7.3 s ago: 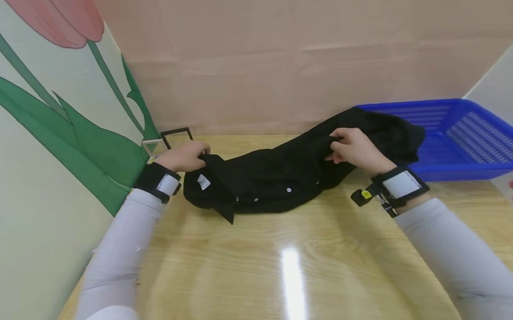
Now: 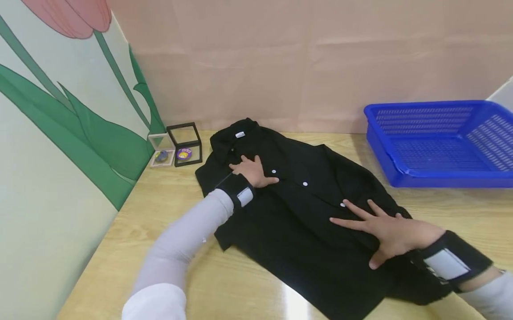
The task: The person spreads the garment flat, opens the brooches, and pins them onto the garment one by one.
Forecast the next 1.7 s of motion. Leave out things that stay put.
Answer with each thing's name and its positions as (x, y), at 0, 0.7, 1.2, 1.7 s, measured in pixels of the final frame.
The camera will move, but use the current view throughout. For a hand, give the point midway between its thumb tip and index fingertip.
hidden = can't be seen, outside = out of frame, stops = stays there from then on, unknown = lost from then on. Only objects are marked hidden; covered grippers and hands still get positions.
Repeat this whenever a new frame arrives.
black button-up shirt: (306, 213) (300, 215) (297, 208) (287, 207)
left hand: (278, 166) (287, 164) (299, 160) (300, 159)
right hand: (360, 239) (332, 254) (307, 250) (302, 225)

